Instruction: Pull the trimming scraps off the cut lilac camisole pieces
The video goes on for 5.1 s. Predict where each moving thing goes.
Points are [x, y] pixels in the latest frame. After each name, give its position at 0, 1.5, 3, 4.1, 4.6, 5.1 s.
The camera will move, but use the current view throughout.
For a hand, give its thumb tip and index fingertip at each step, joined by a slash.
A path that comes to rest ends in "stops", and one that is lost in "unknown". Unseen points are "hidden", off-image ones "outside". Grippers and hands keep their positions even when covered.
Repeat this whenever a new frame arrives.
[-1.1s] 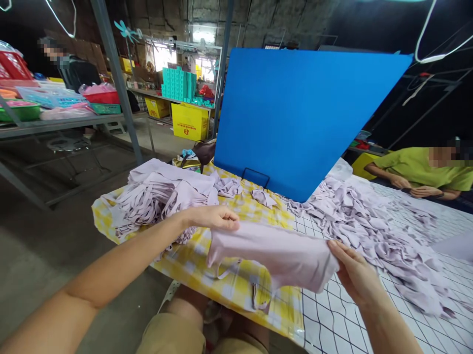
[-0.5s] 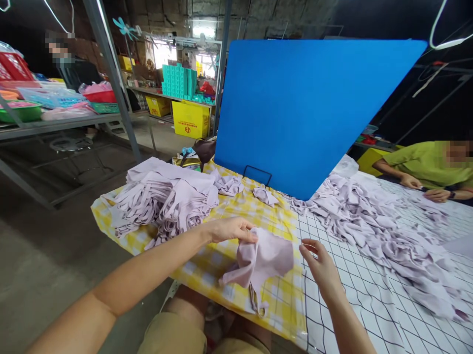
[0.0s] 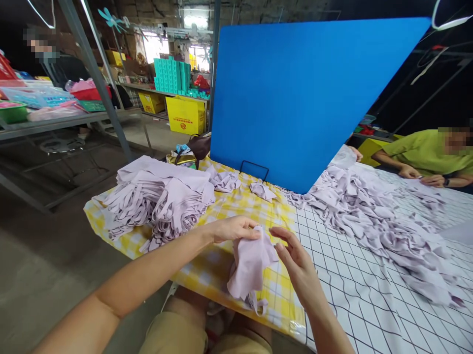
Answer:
lilac camisole piece: [251, 262] [242, 265] [254, 267] [243, 246] stops
left hand: [269, 238]/[264, 243] [260, 240]/[241, 245] [221, 223]/[216, 227] [270, 294]/[275, 267] [274, 309]/[276, 272] [274, 309]/[276, 272]
right hand: [276, 242]/[271, 232] [257, 226]/[246, 218] unknown

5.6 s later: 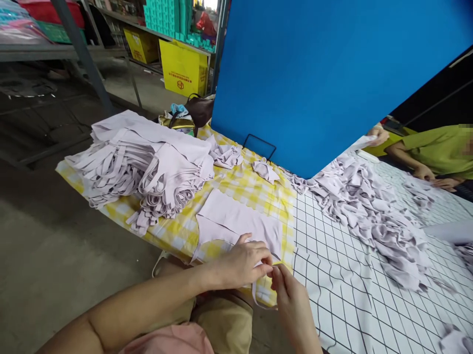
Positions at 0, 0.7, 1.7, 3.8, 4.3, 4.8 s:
left hand: [272, 267]/[272, 272] [253, 258]/[249, 263] [255, 237]/[256, 238] [212, 234]/[226, 221] [213, 240]/[226, 222] [223, 240]/[234, 222]
right hand: [274, 264]/[272, 282] [258, 266]/[253, 265] [265, 240]/[262, 245] [190, 286]/[192, 271] [197, 321]/[190, 322] [239, 287]/[238, 291]

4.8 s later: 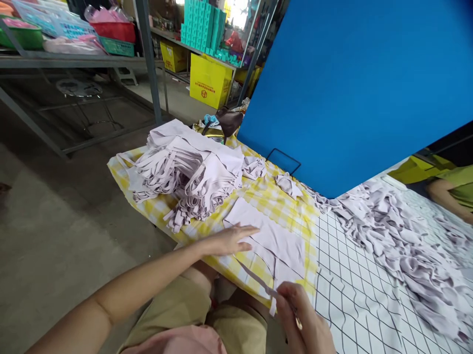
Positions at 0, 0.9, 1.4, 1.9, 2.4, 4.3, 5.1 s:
lilac camisole piece: [266, 239] [266, 237] [268, 235] [268, 234] [268, 234] [262, 237] [270, 260]
left hand: [252, 248]/[262, 232] [259, 251]/[252, 263] [250, 230]/[250, 231] [254, 231]/[252, 230] [254, 231]/[251, 230] [242, 210]/[240, 206] [226, 235]/[229, 239]
right hand: [279, 296]/[276, 300] [262, 256]/[254, 252] [268, 246]/[260, 240] [261, 233]/[254, 231] [262, 234]/[253, 230] [299, 244]/[302, 250] [308, 304]/[301, 297]

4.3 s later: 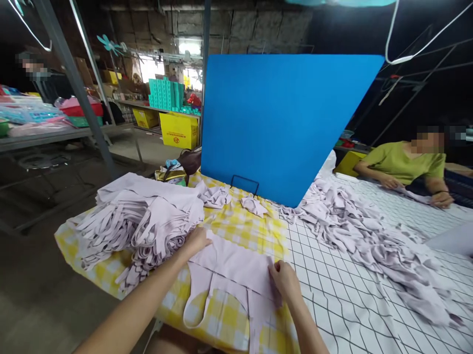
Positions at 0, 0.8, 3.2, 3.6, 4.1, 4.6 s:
lilac camisole piece: [235, 269] [239, 296] [247, 266] [232, 278] [227, 284] [234, 271]
left hand: [210, 244]/[209, 240] [186, 280]/[188, 284] [223, 239]/[219, 245] [215, 253]/[211, 251] [226, 267]/[230, 250] [222, 257]/[220, 241]
right hand: [272, 265]/[276, 272] [291, 341]/[282, 333] [282, 252]/[285, 264] [207, 279]/[199, 276] [235, 277]/[228, 259] [242, 256]/[247, 266]

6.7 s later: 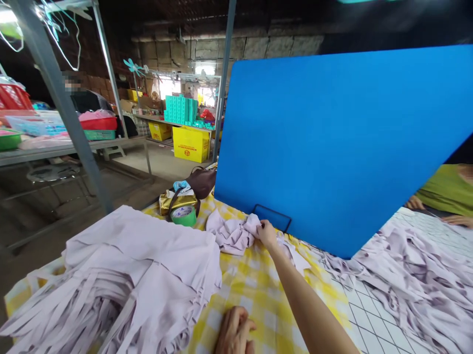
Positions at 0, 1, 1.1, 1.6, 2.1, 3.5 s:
lilac camisole piece: hidden [463, 336] [458, 344] outside hidden outside
left hand: [242, 352]/[257, 333] [246, 333]/[248, 333] [246, 333]/[248, 333] outside unknown
right hand: [255, 222]/[258, 218] [419, 337]/[425, 352] [417, 352]/outside outside unknown

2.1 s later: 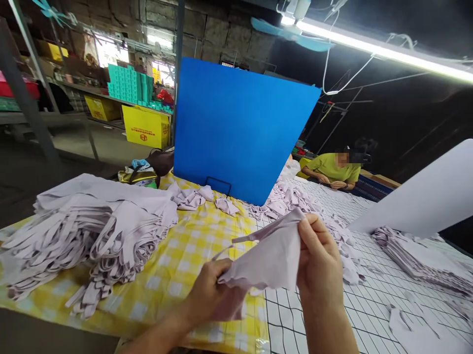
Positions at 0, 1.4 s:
lilac camisole piece: [266, 260] [222, 245]
right hand: [298, 220]/[298, 229] [274, 224]/[276, 229]

